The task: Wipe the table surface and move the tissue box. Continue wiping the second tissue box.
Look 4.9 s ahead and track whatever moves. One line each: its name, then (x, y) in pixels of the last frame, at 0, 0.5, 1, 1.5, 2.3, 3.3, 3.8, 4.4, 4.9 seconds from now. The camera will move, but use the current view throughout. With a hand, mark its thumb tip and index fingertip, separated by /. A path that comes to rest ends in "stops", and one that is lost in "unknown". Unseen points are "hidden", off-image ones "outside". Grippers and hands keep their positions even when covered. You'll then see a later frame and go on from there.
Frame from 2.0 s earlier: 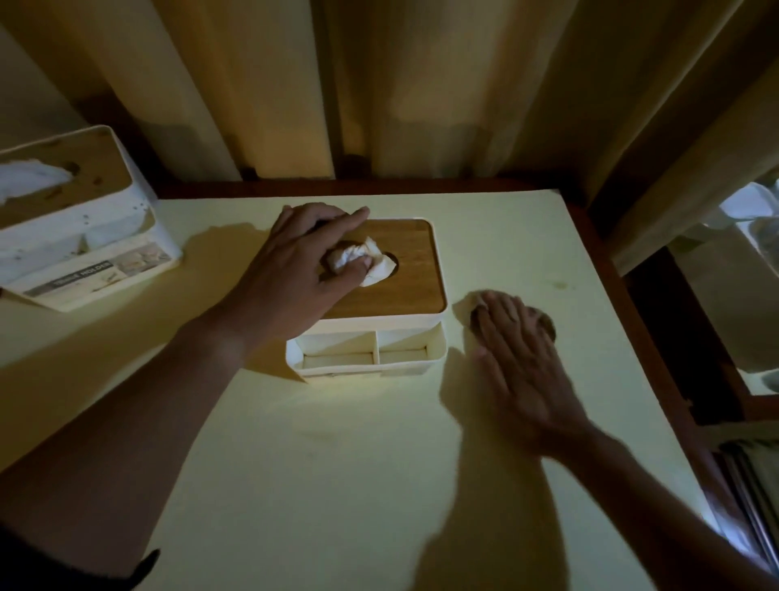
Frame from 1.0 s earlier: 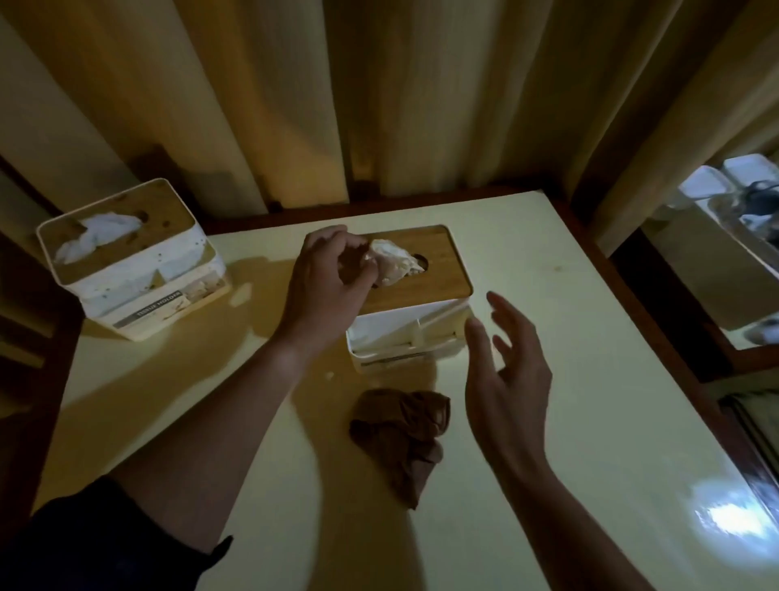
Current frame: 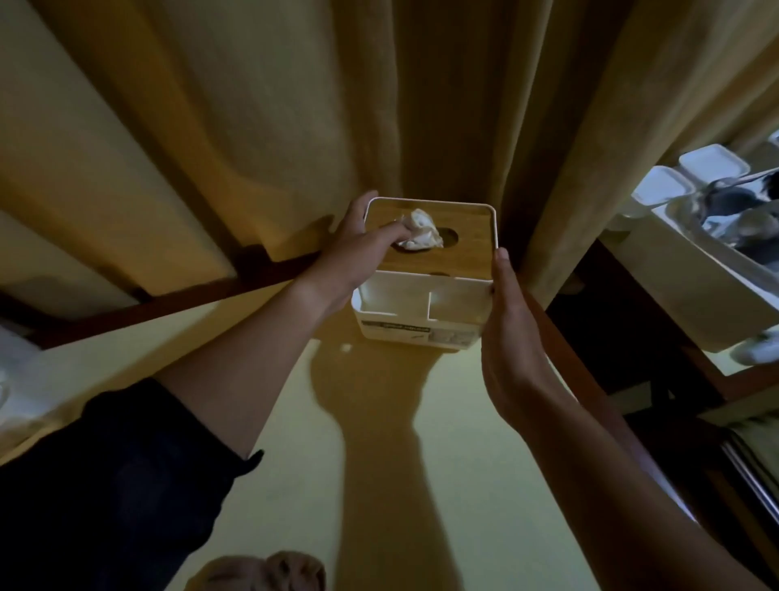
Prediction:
white tissue box with clean wooden lid: (426, 271) (440, 258) (443, 258) (449, 249) stops
white tissue box with stained wooden lid: (12, 378) (12, 378) (12, 378) (12, 378) (32, 374) (144, 541) outside outside outside
brown cleaning cloth: (262, 575) (262, 575) (262, 575) (262, 575) (262, 575) (262, 575) (262, 575) outside outside
left hand: (413, 228)/(383, 191) (435, 214)/(404, 182) (430, 212)/(390, 175) (174, 245)/(153, 201) outside outside/(27, 473) outside/(91, 525) outside/(38, 539) outside/(137, 570)
right hand: (501, 252)/(466, 244) (510, 241)/(469, 233) (520, 226)/(509, 235) (199, 316)/(225, 274) outside/(7, 387) outside/(207, 580) outside outside outside

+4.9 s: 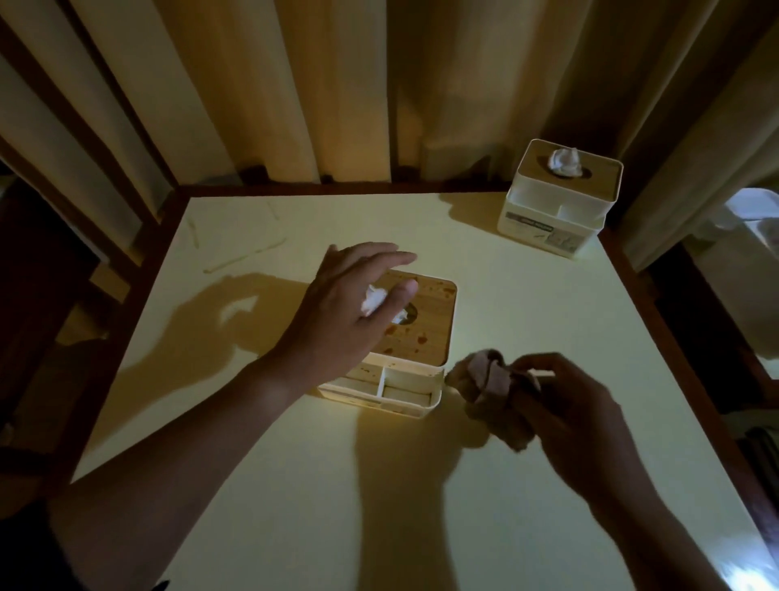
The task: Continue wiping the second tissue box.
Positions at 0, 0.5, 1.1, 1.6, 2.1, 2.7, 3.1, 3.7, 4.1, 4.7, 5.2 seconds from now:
brown cleaning cloth: (494, 395) (506, 344) (491, 312) (504, 318) (406, 317) (431, 296) (407, 274) (411, 337) (409, 347) (416, 350) (433, 314)
left hand: (409, 284)/(412, 256) (488, 331)/(505, 293) (490, 287)/(496, 253) (499, 278)/(491, 240) (363, 316)/(349, 238) (377, 300)/(351, 243) (380, 302)/(357, 247) (374, 299)/(355, 244) stops
right hand: (510, 392)/(508, 378) (531, 307)/(532, 282) (500, 319)/(510, 283) (507, 319)/(535, 275) (398, 381)/(403, 320) (406, 358)/(409, 281) (383, 337)/(384, 261) (396, 437)/(397, 335) (406, 433)/(393, 343) (408, 455)/(401, 350) (422, 395)/(419, 311)

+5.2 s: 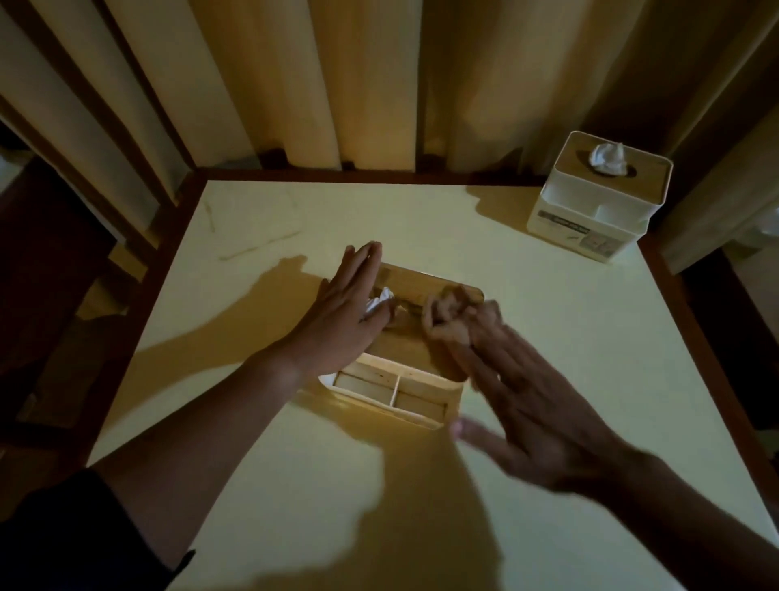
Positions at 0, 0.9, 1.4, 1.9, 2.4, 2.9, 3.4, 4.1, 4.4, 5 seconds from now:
white tissue box with stained wooden lid: (402, 344) (360, 343) (359, 347) (358, 347) (359, 347) (366, 341) (365, 346) (365, 342) (386, 325) (382, 335)
brown cleaning cloth: (456, 317) (388, 383) (398, 302) (398, 286) (381, 345) (357, 388) (395, 305) (399, 300) (320, 395) (424, 315)
left hand: (393, 301)/(382, 244) (365, 311)/(326, 247) (360, 314)/(345, 247) (368, 308)/(344, 246) (362, 312)/(344, 247) (371, 309)/(349, 246) (367, 317)/(351, 246) (379, 311)/(367, 241) (396, 302)/(398, 237) (374, 307)/(432, 268)
right hand: (446, 412)/(446, 319) (321, 499)/(376, 391) (373, 392)/(378, 296) (383, 355)/(383, 274) (381, 425)/(372, 353) (363, 487)/(347, 386) (389, 377)/(387, 300) (404, 364)/(397, 292) (298, 515)/(321, 399) (422, 374)/(418, 304)

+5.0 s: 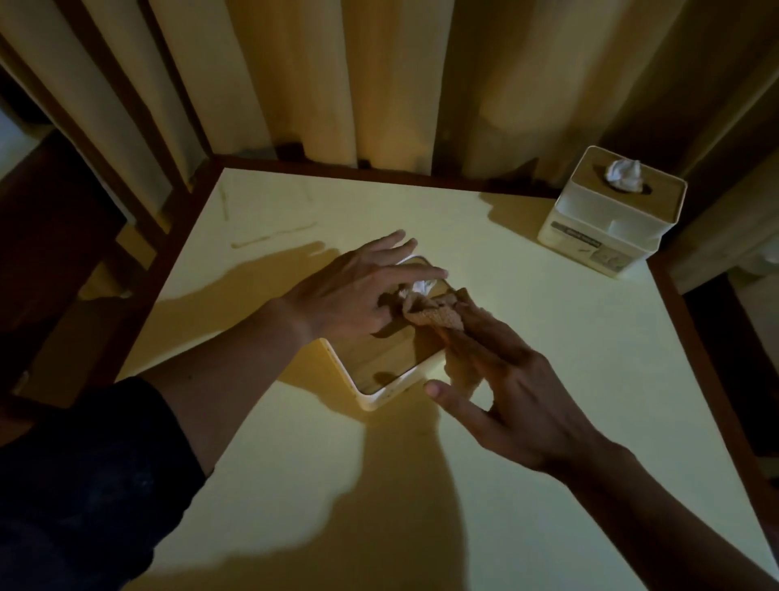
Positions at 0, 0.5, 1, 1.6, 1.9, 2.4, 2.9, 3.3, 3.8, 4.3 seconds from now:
white tissue box with stained wooden lid: (392, 331) (391, 327) (387, 320) (387, 324) (395, 320) (393, 320) (391, 321) (399, 314) (410, 319) (407, 318)
brown cleaning cloth: (438, 313) (434, 321) (422, 287) (431, 278) (359, 278) (448, 317) (425, 272) (437, 326) (513, 354) (489, 294)
left hand: (385, 303)/(446, 268) (372, 316)/(375, 314) (358, 309)/(358, 305) (366, 305)/(365, 304) (354, 318)/(355, 304) (364, 305)/(359, 305) (363, 304)/(359, 306) (369, 291)/(370, 291) (412, 274)/(410, 277) (412, 278)/(424, 269)
right hand: (433, 372)/(432, 302) (392, 384)/(425, 313) (412, 332)/(412, 298) (419, 320)/(430, 284) (366, 310)/(341, 273) (450, 349)/(438, 299) (432, 313)/(415, 263) (442, 364)/(436, 322) (535, 359)/(512, 335) (489, 276)/(441, 279)

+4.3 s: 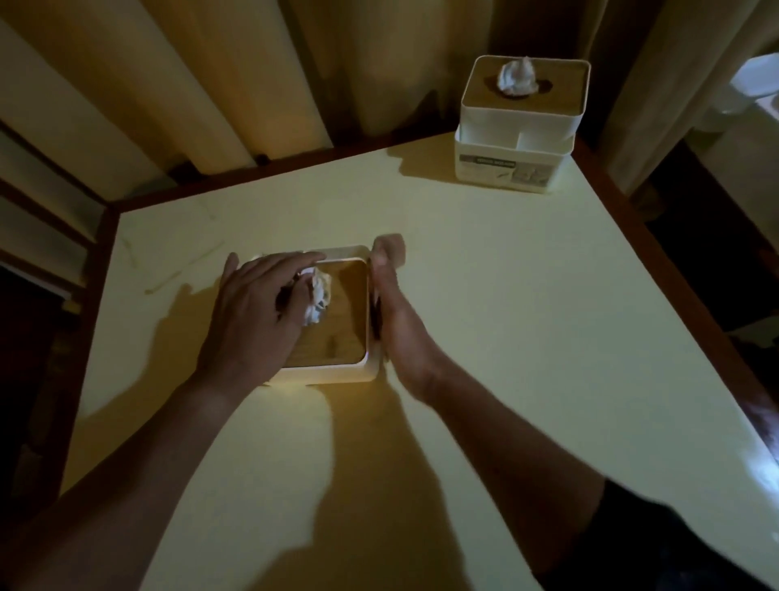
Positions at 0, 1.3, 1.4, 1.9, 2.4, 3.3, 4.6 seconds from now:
white tissue box with stained wooden lid: (315, 314) (309, 315) (310, 317) (312, 315) (310, 312) (311, 311) (314, 290)
brown cleaning cloth: (388, 262) (364, 249) (370, 283) (400, 300) (364, 241) (375, 282) (343, 290)
left hand: (302, 274)/(320, 258) (303, 273)/(316, 256) (303, 272)/(318, 254) (300, 275)/(316, 253) (299, 271)/(316, 248) (300, 271)/(317, 251) (286, 254)/(269, 255)
right hand: (367, 248)/(344, 261) (365, 252)/(339, 246) (363, 301)/(357, 267) (398, 320)/(417, 262) (352, 239)/(362, 224) (366, 286)/(361, 267) (321, 327)/(342, 273)

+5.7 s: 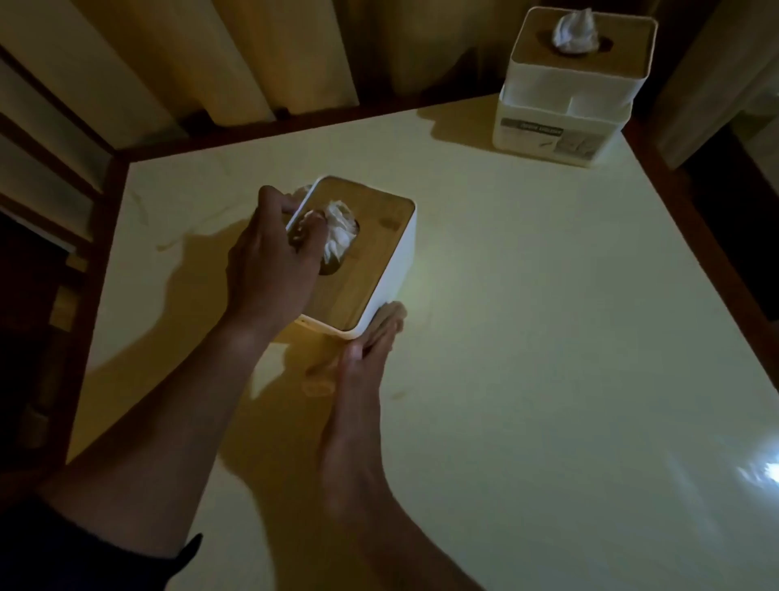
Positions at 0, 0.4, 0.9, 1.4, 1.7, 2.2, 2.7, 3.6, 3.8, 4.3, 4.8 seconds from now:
white tissue box with stained wooden lid: (342, 256) (339, 258) (342, 258) (341, 254) (338, 258) (338, 257) (341, 253) (374, 244) (377, 246) (361, 266) (358, 266)
brown cleaning cloth: (375, 334) (399, 195) (415, 240) (385, 242) (390, 185) (393, 190) (391, 298) (419, 318) (424, 301) (438, 272) (427, 306)
left hand: (315, 215)/(294, 213) (310, 214)/(290, 212) (309, 213)/(290, 212) (310, 213)/(291, 213) (307, 214)/(288, 214) (309, 213)/(289, 214) (307, 212)/(287, 211) (349, 212)/(357, 142) (347, 226)/(343, 217) (342, 240)/(320, 200) (341, 232)/(324, 168)
right hand: (350, 348)/(395, 307) (408, 182)/(386, 187) (390, 234)/(410, 218) (345, 281)/(406, 224) (373, 216)/(394, 175) (357, 210)/(398, 173) (352, 305)/(388, 278) (439, 294)/(454, 264) (438, 252)/(446, 235) (458, 235)/(416, 225) (421, 327)/(438, 271)

